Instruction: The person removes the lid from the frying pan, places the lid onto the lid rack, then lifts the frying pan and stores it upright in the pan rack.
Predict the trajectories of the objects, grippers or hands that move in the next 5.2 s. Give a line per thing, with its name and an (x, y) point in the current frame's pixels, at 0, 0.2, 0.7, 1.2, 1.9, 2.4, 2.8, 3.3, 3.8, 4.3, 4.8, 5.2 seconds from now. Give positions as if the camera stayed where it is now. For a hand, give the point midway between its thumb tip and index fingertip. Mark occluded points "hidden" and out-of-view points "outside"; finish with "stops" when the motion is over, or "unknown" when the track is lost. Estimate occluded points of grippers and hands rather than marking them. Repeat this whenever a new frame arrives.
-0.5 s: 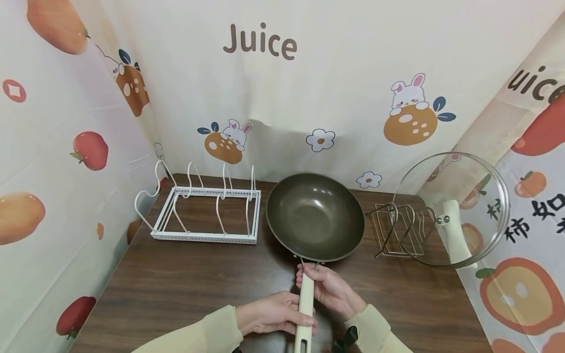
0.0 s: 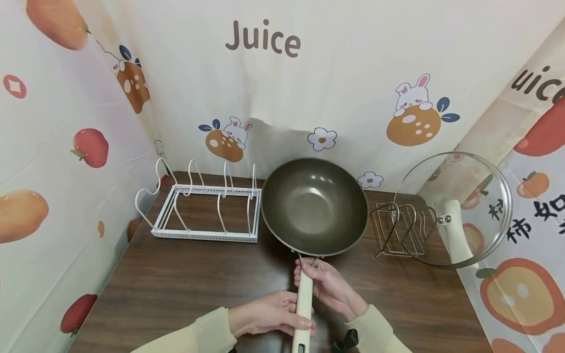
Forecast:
white frying pan with dark interior: (314, 212) (315, 207) (318, 193) (311, 188) (311, 187) (310, 179) (301, 168) (299, 159) (260, 147) (240, 150) (233, 160) (234, 167)
left hand: (313, 324) (311, 325) (308, 318) (301, 308) (296, 303) (291, 303) (292, 294) (283, 296) (264, 289) (253, 289) (254, 292) (255, 294)
right hand: (299, 268) (298, 265) (297, 258) (291, 253) (290, 254) (284, 258) (278, 250) (269, 243) (245, 240) (231, 242) stops

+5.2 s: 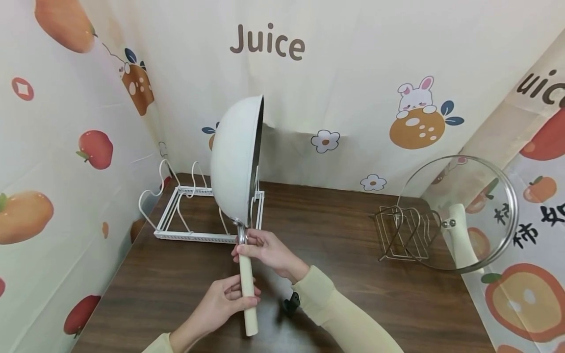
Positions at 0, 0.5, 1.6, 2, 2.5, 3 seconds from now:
white frying pan with dark interior: (237, 169) (241, 172) (249, 188) (247, 194) stops
left hand: (257, 297) (258, 296) (258, 302) (259, 306) (259, 306) (248, 289)
right hand: (234, 249) (236, 249) (239, 258) (240, 265) (240, 266) (251, 256)

